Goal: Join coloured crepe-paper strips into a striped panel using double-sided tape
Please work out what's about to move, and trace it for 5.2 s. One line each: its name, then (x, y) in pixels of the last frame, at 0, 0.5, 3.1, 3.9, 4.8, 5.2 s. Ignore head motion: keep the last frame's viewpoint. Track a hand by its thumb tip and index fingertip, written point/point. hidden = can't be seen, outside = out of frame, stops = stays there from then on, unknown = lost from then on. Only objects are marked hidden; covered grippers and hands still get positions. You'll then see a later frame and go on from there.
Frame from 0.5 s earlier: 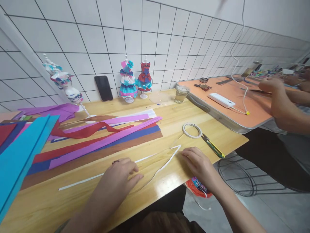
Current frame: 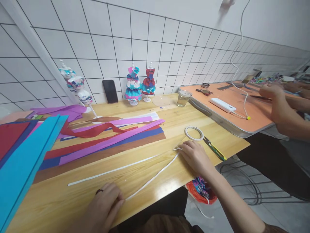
white double-sided tape roll: (194, 133) (194, 133) (194, 133) (194, 133) (182, 127) (158, 127)
long split white tape strip: (159, 173) (158, 177) (128, 182) (144, 172) (163, 158) (160, 158)
left hand: (123, 196)/(122, 207) (137, 204)/(129, 214) (79, 215)/outside (127, 163)/(125, 159) (165, 152)/(161, 161) (159, 159)/(160, 166)
right hand: (181, 150)/(178, 148) (178, 148)/(175, 149) (165, 153)/(166, 155) (193, 154)/(193, 158) (182, 137)/(179, 136) (163, 133)/(160, 132)

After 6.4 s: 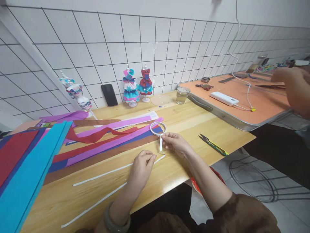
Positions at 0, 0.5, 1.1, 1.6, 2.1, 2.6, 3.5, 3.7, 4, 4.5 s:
yellow and black thread snips: (214, 145) (214, 145) (214, 145) (214, 145) (214, 145) (208, 144) (177, 169) (179, 170) (177, 171) (174, 171)
long split white tape strip: (159, 159) (160, 158) (163, 155) (165, 155) (165, 154) (164, 155) (162, 156) stops
left hand: (154, 155)/(156, 166) (153, 153)/(153, 149) (165, 144)/(166, 142) (169, 148)/(168, 142) (169, 148)/(168, 142) (167, 153)/(168, 139) (166, 152)/(165, 139) (168, 154)/(167, 140) (169, 155)/(168, 141) (167, 153)/(169, 142)
right hand: (162, 136)/(162, 139) (166, 137)/(166, 139) (168, 136)/(167, 135) (166, 137)/(166, 137) (174, 132)/(174, 137) (215, 151)/(211, 148) (177, 158)/(170, 166) (178, 159)/(171, 168) (176, 159)/(170, 167) (172, 158)/(167, 164)

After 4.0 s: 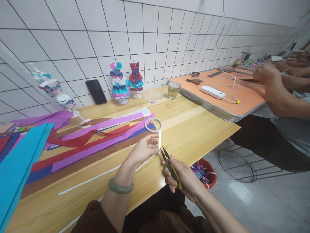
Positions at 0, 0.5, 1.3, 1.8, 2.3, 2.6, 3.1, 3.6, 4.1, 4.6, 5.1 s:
yellow and black thread snips: (171, 168) (168, 168) (163, 166) (162, 165) (161, 162) (161, 160) (161, 159) (161, 159) (162, 159) (164, 162) (164, 164)
long split white tape strip: (157, 153) (156, 154) (154, 156) (153, 156) stops
left hand: (162, 151)/(161, 137) (160, 149)/(162, 139) (160, 146)/(160, 140) (158, 140)/(156, 142) stops
right hand: (169, 155)/(163, 164) (165, 155)/(161, 161) (162, 153)/(160, 159) (162, 152)/(159, 160) (161, 152)/(160, 158) (162, 151)/(161, 160) (161, 152)/(161, 160) (161, 152)/(161, 159) (161, 151)/(161, 159) (164, 152)/(164, 162) (163, 153)/(162, 161)

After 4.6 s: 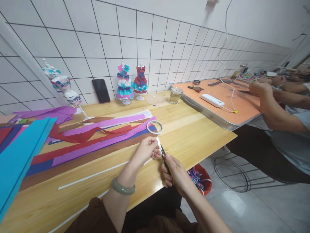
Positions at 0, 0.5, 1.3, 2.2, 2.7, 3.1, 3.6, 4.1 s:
long split white tape strip: (154, 159) (153, 158) (153, 158) (159, 154) stops
right hand: (165, 153)/(165, 163) (165, 154)/(163, 162) (163, 151)/(160, 158) (165, 149)/(162, 158) stops

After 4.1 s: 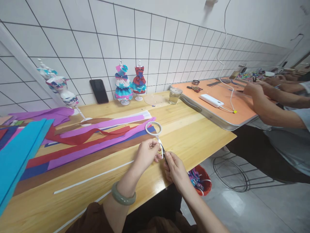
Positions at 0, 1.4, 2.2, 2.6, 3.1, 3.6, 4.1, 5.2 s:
yellow and black thread snips: (166, 159) (167, 164) (166, 131) (169, 129) (171, 130) (172, 132) (169, 134) (166, 134)
long split white tape strip: (159, 155) (158, 155) (159, 152) (156, 154) (156, 153) (155, 154) (154, 157) (154, 157)
left hand: (161, 144)/(160, 147) (160, 141)/(160, 145) (158, 143)/(158, 149) (155, 140)/(156, 141) (153, 141)/(148, 135) (150, 138)/(142, 135) (148, 133)/(149, 136) (160, 142)/(161, 139)
right hand: (164, 151)/(164, 159) (168, 157)/(164, 165) (157, 135)/(163, 135) (160, 131)/(166, 132) (162, 130)/(166, 130) (163, 131)/(168, 132) (161, 135)/(165, 135) (160, 137)/(163, 139)

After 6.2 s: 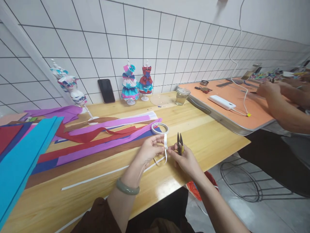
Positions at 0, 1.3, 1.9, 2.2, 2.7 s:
yellow and black thread snips: (180, 146) (176, 164) (174, 162) (173, 159) (174, 159)
left hand: (167, 150)/(166, 137) (168, 150)/(165, 137) (171, 153)/(167, 139) stops
right hand: (169, 149)/(176, 149) (174, 152)/(168, 163) (175, 150)/(171, 169) (175, 150)/(170, 164) (175, 151)/(172, 163)

